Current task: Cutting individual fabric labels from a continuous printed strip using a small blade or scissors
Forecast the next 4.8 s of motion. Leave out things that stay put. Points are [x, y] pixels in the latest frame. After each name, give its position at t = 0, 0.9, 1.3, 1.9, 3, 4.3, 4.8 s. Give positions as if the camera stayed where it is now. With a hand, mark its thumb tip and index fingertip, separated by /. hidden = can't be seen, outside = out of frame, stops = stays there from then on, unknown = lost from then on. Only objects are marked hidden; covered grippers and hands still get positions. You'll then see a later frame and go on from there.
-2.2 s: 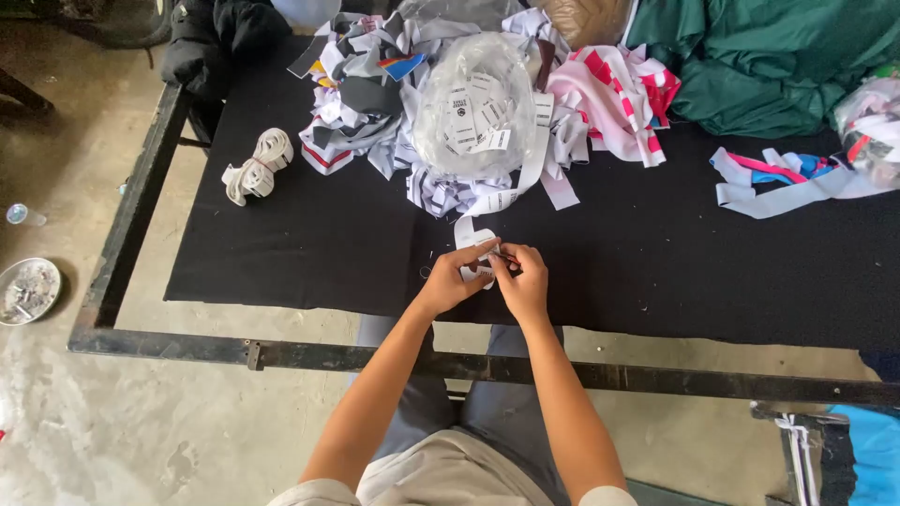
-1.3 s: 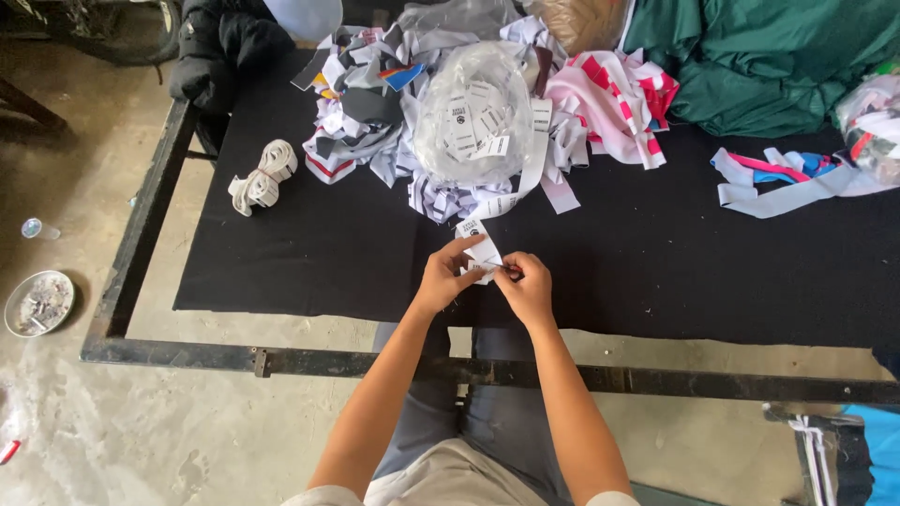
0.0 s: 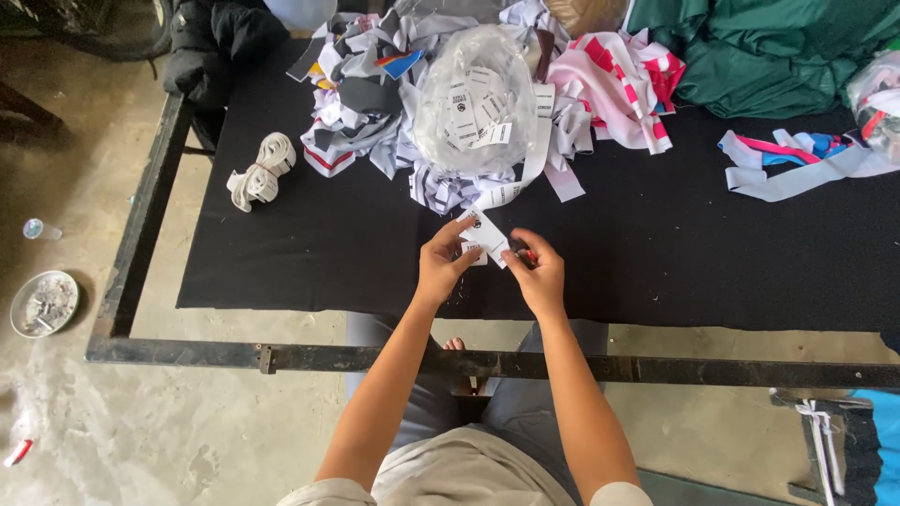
red and green thread snips: [526, 256] [547, 227] [525, 142] [504, 115] [569, 228] stops
long white printed label strip: [495, 200] [475, 211] [472, 211] [470, 206] [498, 210] [529, 176] [547, 250]
white printed fabric label: [487, 236] [516, 199] [489, 118] [473, 86] stops
left hand: [481, 251]/[472, 218] [493, 254]/[489, 243] [488, 257]/[494, 244] [490, 255]/[494, 241] [454, 227]/[460, 217] [522, 228]/[527, 221] [550, 454]/[551, 467]
right hand: [504, 253]/[513, 235] [529, 222]/[531, 220] [503, 146]/[508, 146] [486, 101]/[494, 109] [490, 257]/[495, 268] [541, 304]/[539, 282] [557, 297]/[555, 263]

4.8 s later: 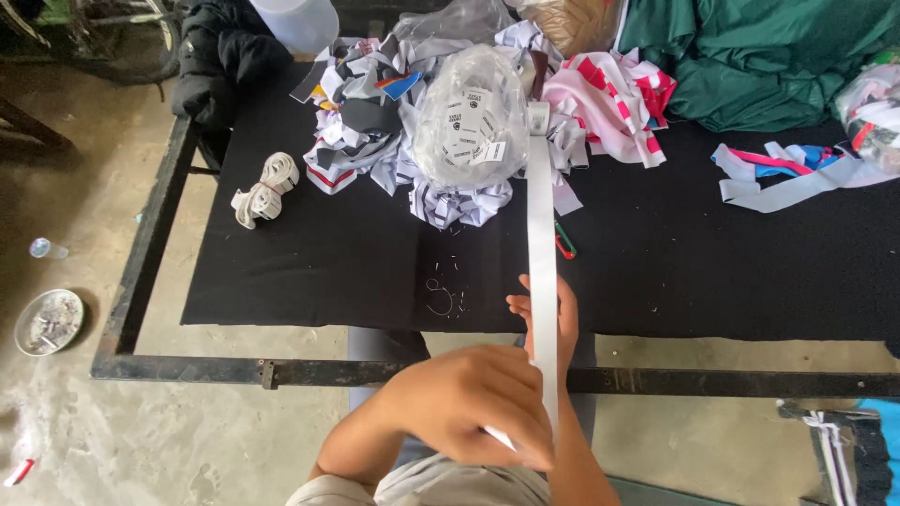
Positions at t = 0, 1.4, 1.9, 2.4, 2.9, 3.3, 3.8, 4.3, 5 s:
long white printed label strip: [541, 260] [515, 218] [513, 219] [509, 216] [517, 221] [514, 220] [508, 238] [505, 242] [512, 231]
left hand: [548, 460]/[550, 472] [459, 237]/[454, 219] [463, 241]/[456, 223] [472, 243]/[463, 224] [459, 237]/[450, 226] [453, 237]/[444, 225] [455, 243]/[456, 235] stops
right hand: [555, 307]/[554, 274] [466, 265]/[466, 228] [467, 262]/[470, 224] [490, 248]/[512, 208] [527, 237]/[558, 203] [526, 236]/[558, 204] [533, 235]/[536, 220] [514, 248]/[518, 229] [495, 258]/[502, 238]

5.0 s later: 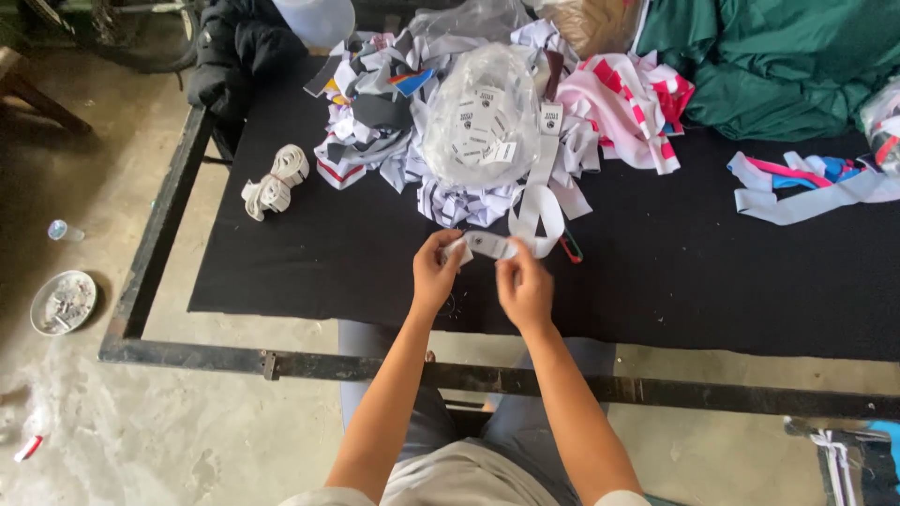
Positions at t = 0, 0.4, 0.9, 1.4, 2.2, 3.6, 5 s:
long white printed label strip: [517, 235] [512, 228] [514, 224] [507, 225] [500, 226] [512, 244] [523, 252]
left hand: [461, 244]/[459, 235] [475, 255]/[467, 237] [476, 262]/[470, 246] [464, 249]/[460, 237] [467, 252]/[465, 240] [461, 256]/[459, 256] [482, 281]/[488, 253]
right hand: [499, 261]/[506, 241] [472, 281]/[475, 241] [471, 284]/[474, 241] [482, 275]/[494, 234] [484, 277]/[489, 239] [539, 254]/[546, 225] [560, 252]/[570, 223]

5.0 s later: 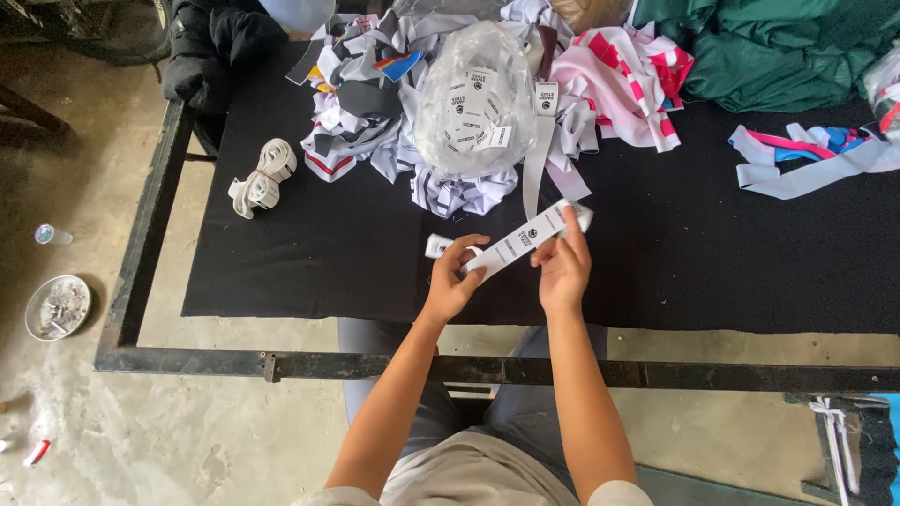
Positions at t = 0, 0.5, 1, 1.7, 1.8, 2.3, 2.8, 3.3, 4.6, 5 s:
red and green thread snips: [568, 230] [568, 230] [568, 230] [568, 230] [568, 230] [568, 230] [542, 229] [555, 230] [512, 255] [504, 256]
long white printed label strip: [523, 239] [517, 223] [506, 218] [499, 244] [489, 232] [476, 225] [481, 216] [483, 218] [477, 225] [476, 217]
left hand: [482, 271]/[488, 242] [385, 239]/[376, 212] [349, 239]/[360, 214] [348, 238]/[365, 208] [360, 236]/[377, 206] [375, 238]/[387, 216] [469, 247]/[477, 238] [472, 254]/[476, 237] [492, 254]/[489, 229] [483, 264]/[493, 258]
right hand: [561, 238]/[571, 207] [605, 238]/[620, 215] [596, 237]/[624, 213] [539, 249]/[555, 213] [486, 267]/[489, 255] [452, 281]/[438, 269] [546, 253]/[543, 251] [565, 254]/[571, 234] [496, 255]/[497, 256] [485, 265]/[485, 262]

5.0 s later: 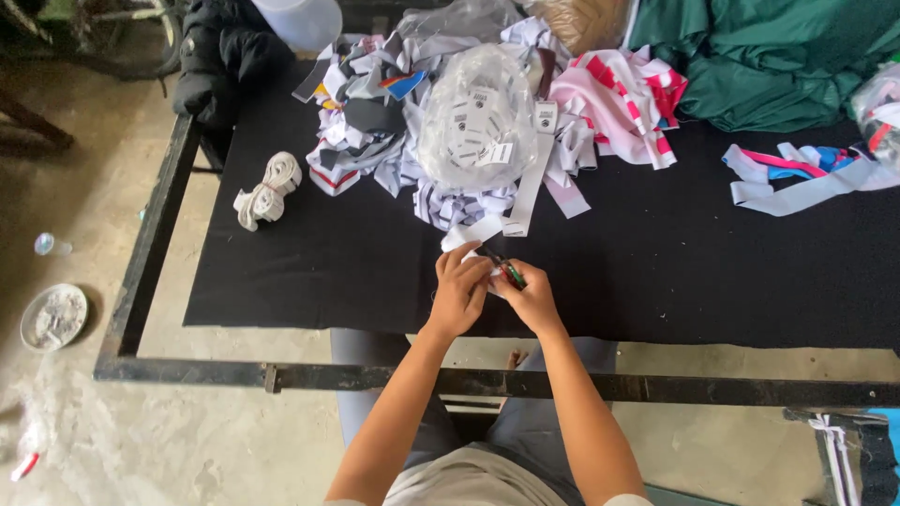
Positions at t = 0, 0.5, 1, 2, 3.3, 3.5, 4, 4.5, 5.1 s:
red and green thread snips: [508, 270] [553, 246] [519, 257] [541, 260] [505, 277] stops
long white printed label strip: [478, 232] [483, 232] [488, 242] [509, 252] [496, 235] stops
left hand: [484, 278]/[495, 272] [475, 260]/[479, 248] [476, 263]/[473, 244] [504, 285]/[517, 272] [493, 283]/[492, 254] stops
right hand: [487, 279]/[487, 276] [535, 252]/[540, 242] [506, 266]/[499, 262] [529, 261]/[520, 237] [502, 279]/[508, 278] stops

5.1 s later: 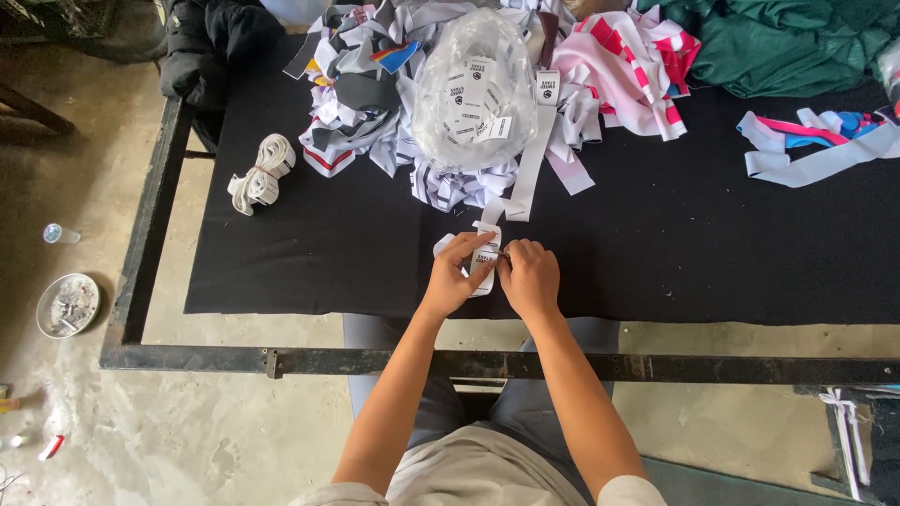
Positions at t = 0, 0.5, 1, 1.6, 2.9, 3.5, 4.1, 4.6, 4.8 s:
red and green thread snips: [502, 254] [502, 254] [502, 253] [501, 253] [501, 253] [536, 244] [541, 240] [543, 236] [547, 230]
long white printed label strip: [492, 214] [492, 213] [493, 212] [492, 213] [493, 212] [495, 208] [493, 210] [467, 259] [473, 258]
left hand: [493, 264]/[492, 234] [494, 264]/[493, 233] [496, 266]/[497, 234] [496, 266]/[497, 235] [494, 266]/[494, 232] [499, 268]/[493, 228] [496, 267]/[488, 227] [474, 246]/[463, 222] [481, 248]/[471, 230]
right hand: [502, 262]/[508, 258] [503, 262]/[507, 258] [503, 263]/[506, 258] [502, 265]/[506, 259] [501, 261]/[507, 259] [508, 242]/[513, 232] [511, 250]/[510, 240] [515, 246]/[515, 241] [516, 237]/[517, 232]

